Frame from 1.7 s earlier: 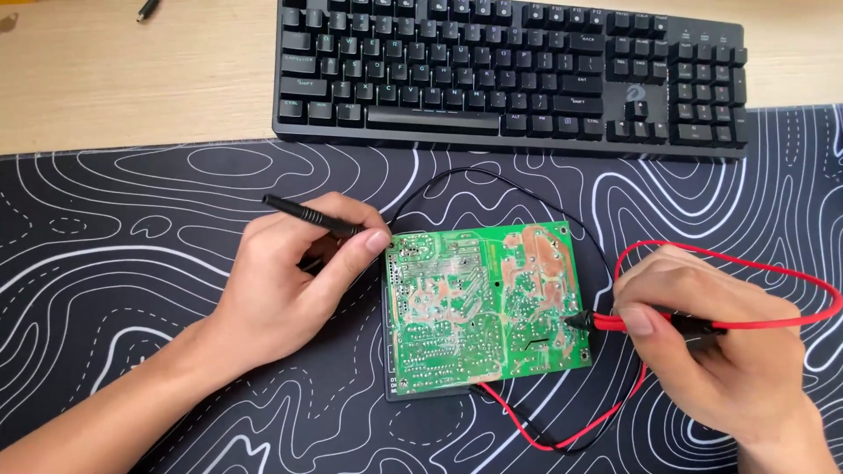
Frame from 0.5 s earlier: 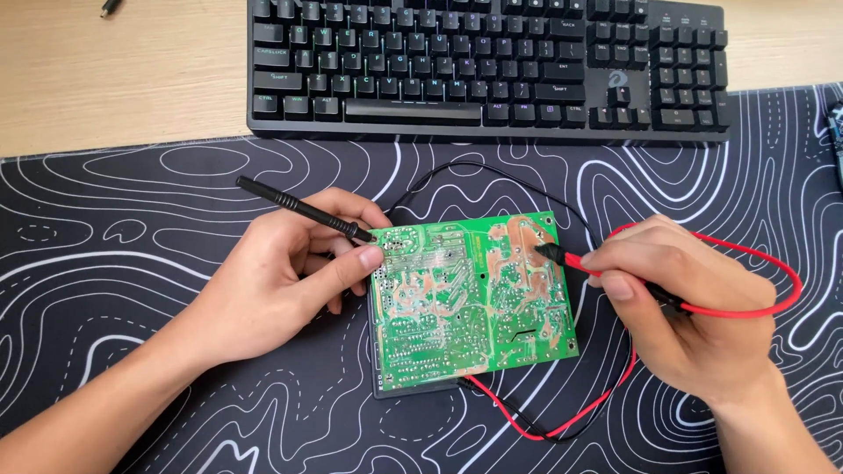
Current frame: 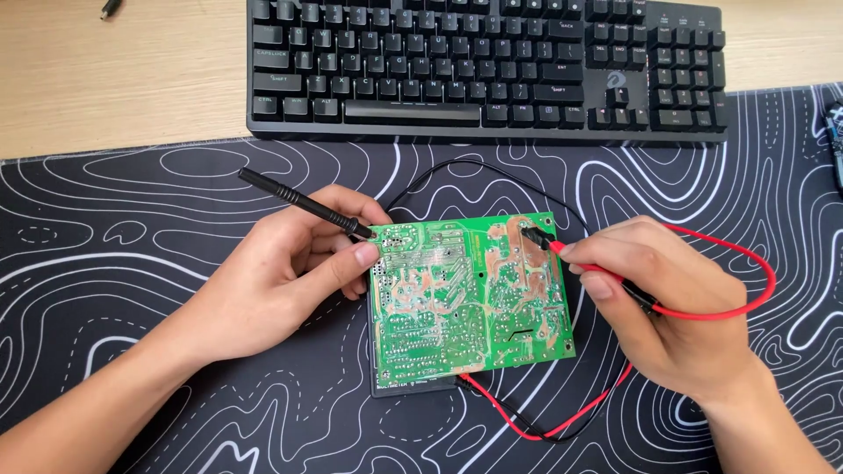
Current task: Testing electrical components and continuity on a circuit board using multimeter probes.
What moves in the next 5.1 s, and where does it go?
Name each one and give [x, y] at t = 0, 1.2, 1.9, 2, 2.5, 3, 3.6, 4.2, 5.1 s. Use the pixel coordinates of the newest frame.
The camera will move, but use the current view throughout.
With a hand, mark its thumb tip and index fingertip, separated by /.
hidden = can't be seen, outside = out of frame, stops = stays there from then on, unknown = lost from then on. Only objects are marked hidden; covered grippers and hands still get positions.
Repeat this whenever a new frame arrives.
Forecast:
red multimeter probe: [584, 265] [582, 261] [589, 266] [587, 260] [594, 261] [596, 249] [600, 231] [598, 224] [598, 267]
left hand: [370, 251]/[374, 264] [371, 252]/[368, 273] [372, 251]/[376, 261] [373, 252]/[386, 244] [375, 255]/[387, 234] [373, 254]/[384, 251] [373, 253]/[385, 245] [372, 256]/[380, 260] [372, 253]/[382, 258]
right hand: [594, 277]/[572, 261] [593, 271]/[564, 252] [601, 275]/[571, 259] [599, 266]/[569, 252] [620, 254]/[582, 254] [617, 242]/[580, 240] [625, 214]/[584, 223] [625, 207]/[579, 215] [615, 244]/[581, 260]

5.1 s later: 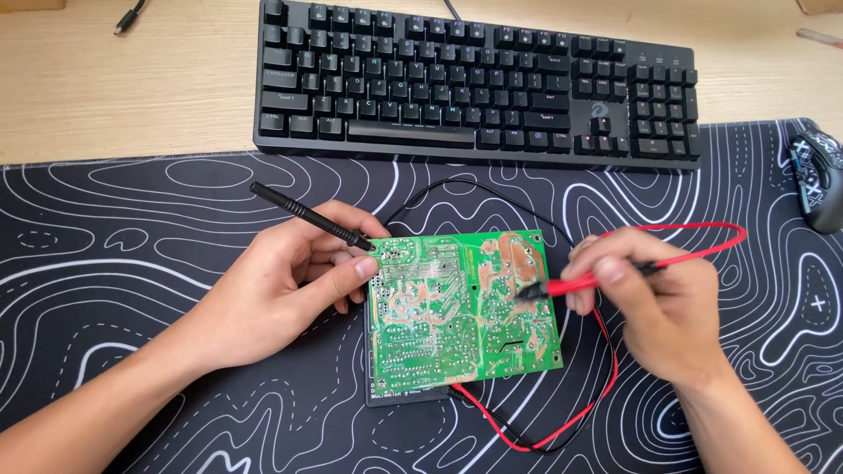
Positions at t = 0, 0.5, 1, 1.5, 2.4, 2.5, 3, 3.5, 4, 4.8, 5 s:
red multimeter probe: [584, 282] [572, 314] [566, 318] [569, 316] [573, 303] [573, 303] [573, 305] [557, 318] [557, 323] [577, 295] [577, 290]
left hand: [371, 263]/[380, 269] [370, 264]/[370, 284] [371, 264]/[374, 277] [371, 264]/[374, 277] [370, 264]/[373, 278] [371, 265]/[374, 278] [369, 264]/[372, 280] [370, 263]/[373, 279] [371, 264]/[375, 275] [370, 265]/[371, 276] [372, 265]/[384, 253]
right hand: [599, 260]/[568, 274] [557, 316]/[557, 314] [545, 328]/[542, 321] [549, 320]/[545, 314] [559, 301]/[553, 305] [559, 301]/[553, 305] [561, 303]/[553, 306] [545, 318]/[533, 319] [542, 326]/[532, 324] [563, 294]/[561, 292] [563, 289]/[559, 286]

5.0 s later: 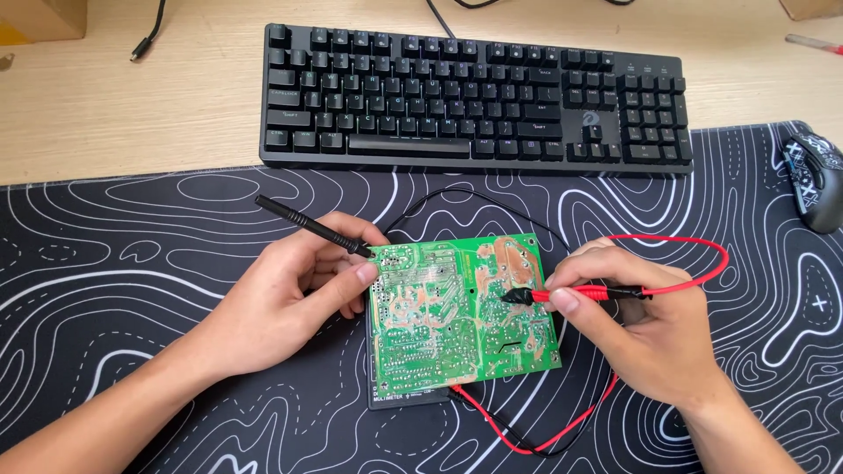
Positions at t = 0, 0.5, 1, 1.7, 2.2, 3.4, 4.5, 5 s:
right hand: [558, 293]/[554, 290] [560, 287]/[557, 286] [565, 280]/[560, 282] [568, 275]/[563, 277] [570, 276]/[565, 278] [569, 264]/[538, 272] stops

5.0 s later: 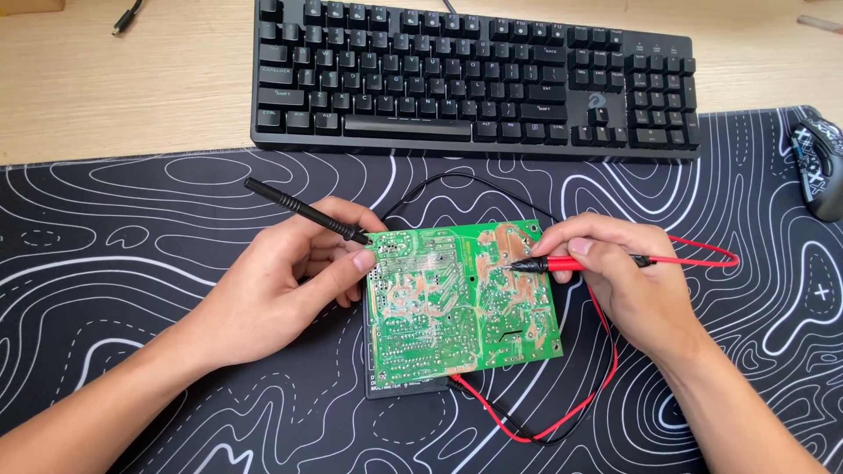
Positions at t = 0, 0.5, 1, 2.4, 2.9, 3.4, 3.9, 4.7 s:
red multimeter probe: [574, 263] [579, 257] [574, 274] [596, 247] [587, 220] [573, 228] [534, 201] [525, 195]
right hand: [572, 247]/[536, 254] [580, 241]/[544, 243] [573, 267]/[529, 251] [585, 251]/[564, 238] [605, 213]/[569, 214] [588, 215]/[554, 229] [528, 181]/[533, 211] [516, 170]/[519, 200]

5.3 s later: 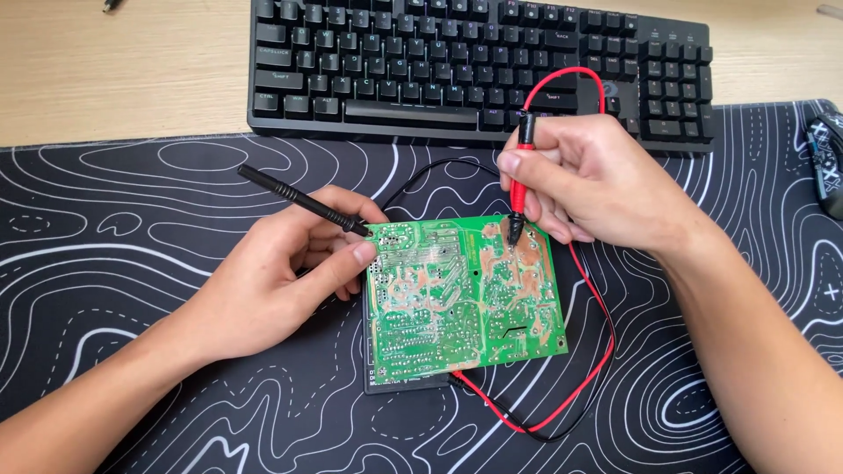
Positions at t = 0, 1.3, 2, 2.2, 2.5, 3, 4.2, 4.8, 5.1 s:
red multimeter probe: [519, 184] [532, 269] [523, 292] [526, 294] [525, 294] [521, 271] [520, 272] [510, 255] [512, 236]
left hand: [370, 250]/[381, 240] [369, 249]/[380, 239] [360, 239]/[365, 202] [338, 210]/[332, 207] [348, 223]/[347, 217] [356, 229]/[369, 223] [366, 235]/[375, 232] stops
right hand: [501, 161]/[507, 193] [505, 286]/[509, 283] [498, 305]/[489, 295] [499, 308]/[486, 294] [503, 309]/[492, 299] [503, 287]/[485, 260] [501, 277]/[484, 255] [499, 260]/[481, 241] [507, 241]/[483, 229]

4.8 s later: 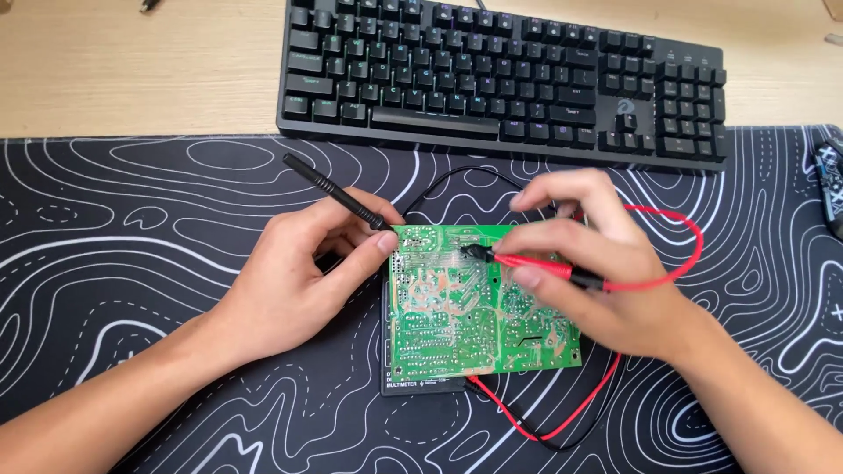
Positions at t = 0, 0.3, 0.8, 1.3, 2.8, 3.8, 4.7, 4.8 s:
red multimeter probe: [531, 265] [531, 246] [524, 240] [524, 239] [529, 241] [540, 244] [552, 237] [552, 237]
right hand: [521, 270]/[502, 250] [527, 251]/[503, 238] [522, 241]/[497, 237] [524, 240]/[498, 236] [525, 240]/[500, 239] [538, 241]/[513, 246] [549, 231]/[523, 242] [548, 231]/[524, 243]

